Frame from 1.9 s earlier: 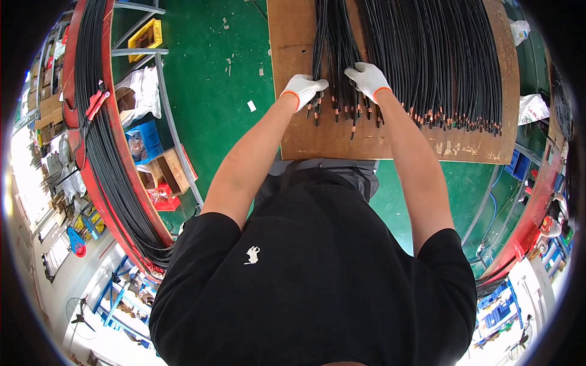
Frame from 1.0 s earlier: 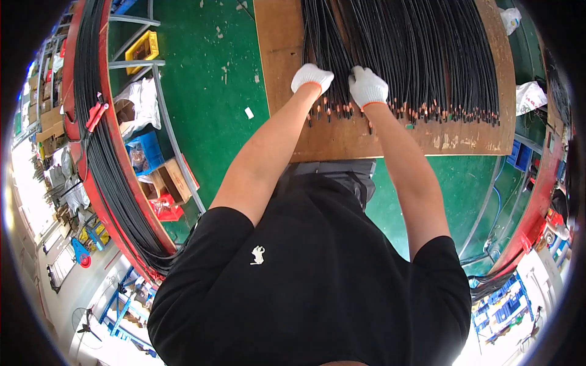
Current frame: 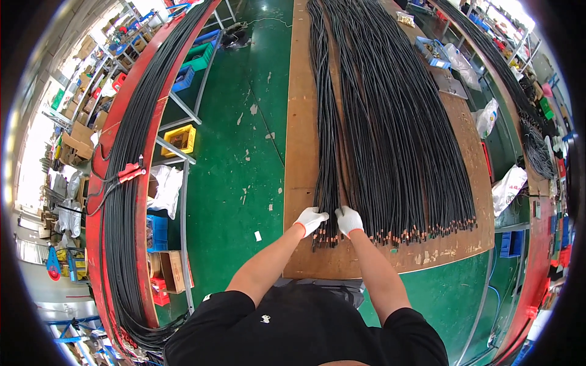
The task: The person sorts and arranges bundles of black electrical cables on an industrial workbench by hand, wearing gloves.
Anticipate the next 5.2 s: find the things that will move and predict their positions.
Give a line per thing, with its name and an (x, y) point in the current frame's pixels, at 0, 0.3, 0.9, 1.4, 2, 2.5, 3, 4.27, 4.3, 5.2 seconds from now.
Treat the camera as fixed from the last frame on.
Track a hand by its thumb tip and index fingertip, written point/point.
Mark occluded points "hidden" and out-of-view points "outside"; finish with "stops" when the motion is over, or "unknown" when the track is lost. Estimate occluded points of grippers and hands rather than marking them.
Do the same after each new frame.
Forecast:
bundle of black cables: (327, 128) (329, 133) (332, 189) (333, 192) (331, 191) (335, 171) (335, 156) (329, 125) (329, 125) (335, 137)
left hand: (326, 217)/(325, 216) (327, 223)/(322, 221) (334, 223)/(328, 221) (337, 229)/(327, 231) (325, 218)/(323, 217) (323, 207)/(311, 199) (341, 208)/(332, 209) (333, 112)/(330, 107) (333, 115)/(330, 111) (349, 203)/(341, 198)
right hand: (338, 210)/(342, 213) (337, 224)/(339, 223) (330, 199)/(331, 207) (330, 208)/(332, 209) (325, 204)/(338, 204) (342, 209)/(352, 200) (350, 205)/(355, 201) (370, 191)/(378, 178) stops

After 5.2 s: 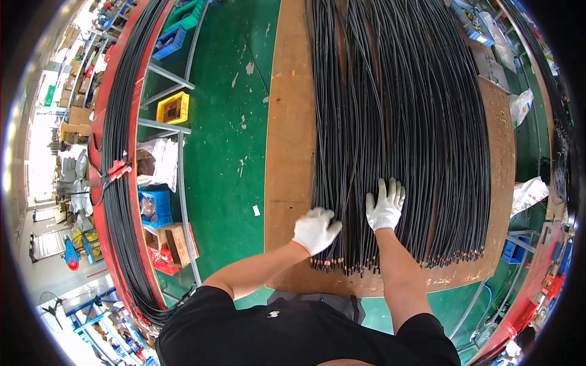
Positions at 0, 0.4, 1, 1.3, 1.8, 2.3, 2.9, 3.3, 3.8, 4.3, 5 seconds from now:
bundle of black cables: (328, 124) (324, 97) (326, 98) (321, 133) (323, 139) (325, 122) (322, 109) (383, 94) (510, 81) (473, 52) (471, 66)
left hand: (336, 220)/(328, 210) (342, 116)/(338, 100) (348, 157)/(324, 135) (337, 178)/(313, 160) (334, 212)/(310, 199) (322, 205)/(311, 198) (318, 201)/(314, 200) (370, 182)/(371, 186) (515, 101)/(517, 103) (500, 92)/(499, 96) (483, 80)/(479, 70)
right hand: (370, 196)/(383, 179) (368, 199)/(380, 182) (368, 198)/(381, 182) (367, 190)/(380, 174) (370, 237)/(380, 223) (391, 260)/(398, 251) (427, 267)/(433, 261) (483, 244)/(489, 240) (496, 197)/(502, 189) (496, 196)/(502, 188) (496, 202)/(501, 194)

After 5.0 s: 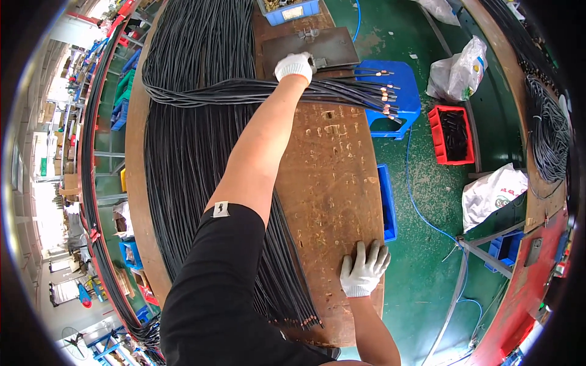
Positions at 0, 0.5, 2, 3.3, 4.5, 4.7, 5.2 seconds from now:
bundle of black cables: (160, 169) (160, 169) (160, 169) (164, 192) (124, 183) (170, 148) (227, 100)
flat metal plate: (309, 52) (310, 40) (299, 34) stops
left hand: (319, 71)/(313, 58) (309, 53)/(294, 49) (251, 230)/(229, 214) (184, 249)/(166, 241) (128, 241)/(133, 246) (206, 188)/(214, 193) (338, 98)/(335, 104)
right hand: (352, 259)/(366, 245) (352, 262)/(364, 249) (368, 247)/(379, 233) (351, 326)/(369, 322) (383, 279)/(396, 269) (369, 252)/(388, 238) (358, 257)/(379, 242)

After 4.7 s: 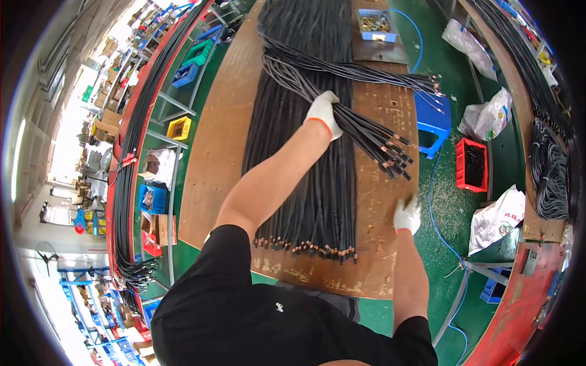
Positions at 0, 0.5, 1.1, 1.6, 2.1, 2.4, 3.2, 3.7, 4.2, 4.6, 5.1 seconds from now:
bundle of black cables: (291, 81) (324, 76) (333, 84) stops
bundle of black cables: (258, 137) (258, 137) (258, 137) (264, 156) (265, 147) (264, 145) (259, 155) (258, 139) (260, 151) stops
left hand: (332, 97)/(335, 102) (397, 95)/(393, 100) (294, 162)/(273, 156) (262, 168)/(244, 164) (261, 160)/(247, 154) (266, 162)/(246, 153) (261, 202)/(240, 186) (247, 206)/(236, 202) (248, 205)/(241, 201) (253, 208)/(242, 203) (254, 209)/(243, 202)
right hand: (402, 203)/(416, 196) (394, 204)/(410, 195) (402, 199)/(419, 190) (396, 228)/(412, 222) (379, 245)/(397, 235) (379, 245)/(397, 235) (377, 242)/(396, 233) (369, 248)/(388, 236) (367, 237)/(377, 228) (258, 215)/(255, 204) (258, 219)/(257, 206)

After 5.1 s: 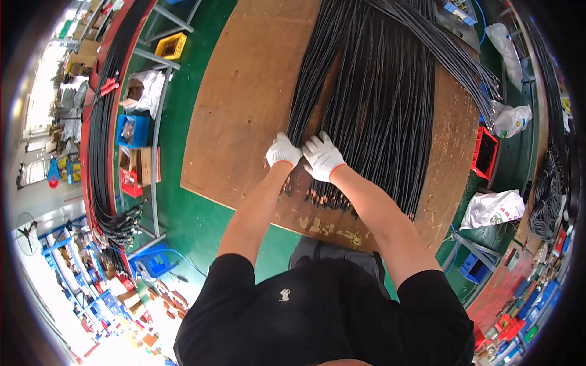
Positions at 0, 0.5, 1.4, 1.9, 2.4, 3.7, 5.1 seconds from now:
bundle of black cables: (309, 82) (313, 63) (328, 60) (439, 63) (420, 70) stops
bundle of black cables: hidden hidden hidden (352, 89) (352, 89) (338, 85) (443, 110)
left hand: (295, 151)/(279, 141) (291, 150)/(278, 143) (325, 147)/(306, 131) (483, 166)/(473, 158) (384, 140)/(376, 127) (323, 148)/(307, 132) (441, 164)/(426, 149)
right hand: (306, 167)/(305, 150) (305, 177)/(309, 175) (304, 129)/(299, 132) (480, 135)/(476, 130) (449, 127)/(458, 118) (404, 216)/(410, 209) (440, 213)/(447, 212)

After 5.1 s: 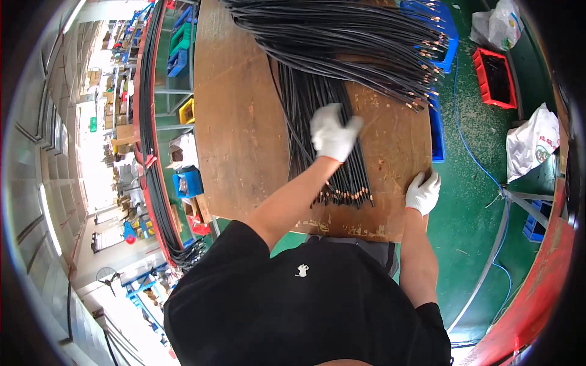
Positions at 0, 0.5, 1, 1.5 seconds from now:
bundle of black cables: (290, 119) (287, 115) (306, 80) (330, 85)
left hand: (366, 122)/(347, 116) (294, 146)/(286, 144) (333, 90)/(334, 98) (377, 196)/(373, 192)

